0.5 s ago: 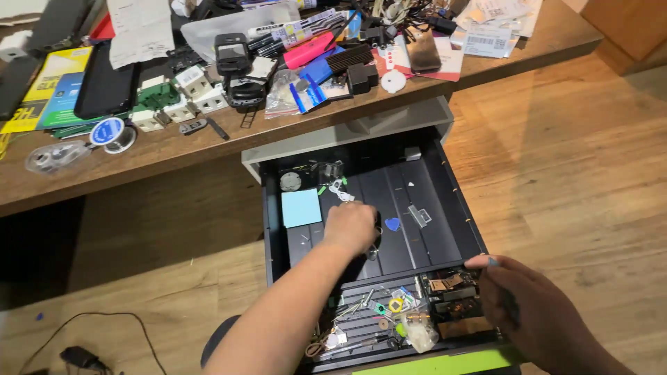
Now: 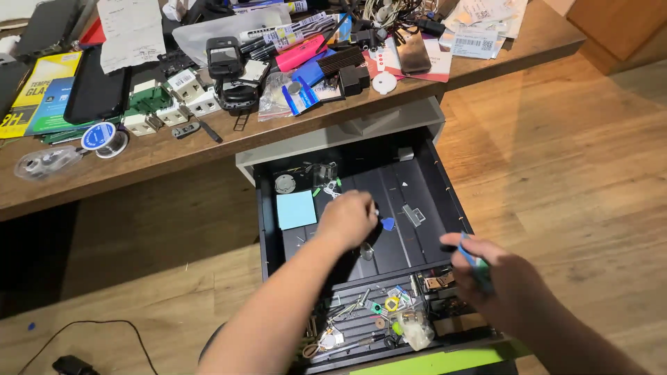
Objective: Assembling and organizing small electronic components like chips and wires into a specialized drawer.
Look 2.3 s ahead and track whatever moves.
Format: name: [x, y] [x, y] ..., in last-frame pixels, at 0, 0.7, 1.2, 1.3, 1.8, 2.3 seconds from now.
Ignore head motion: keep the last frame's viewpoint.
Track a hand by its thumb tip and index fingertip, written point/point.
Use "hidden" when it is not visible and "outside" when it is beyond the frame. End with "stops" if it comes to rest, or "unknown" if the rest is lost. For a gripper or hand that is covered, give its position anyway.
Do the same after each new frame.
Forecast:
bunch of small blue, green and white components: [476, 265] [442, 242] [467, 240] [467, 241] [445, 255] [469, 258]
small clear plastic piece: [367, 251] [368, 250] [369, 249] [369, 249] [436, 256] [467, 251]
left hand: [371, 205]/[368, 211] [429, 259]/[441, 248] [367, 248]/[358, 245] [365, 247]/[361, 245] [434, 252]/[448, 245] [357, 213]/[363, 204]
right hand: [463, 244]/[436, 240] [432, 203]/[418, 220] [463, 207]/[442, 218] [468, 205]/[443, 218] [425, 280]/[434, 228] [466, 220]/[446, 236]

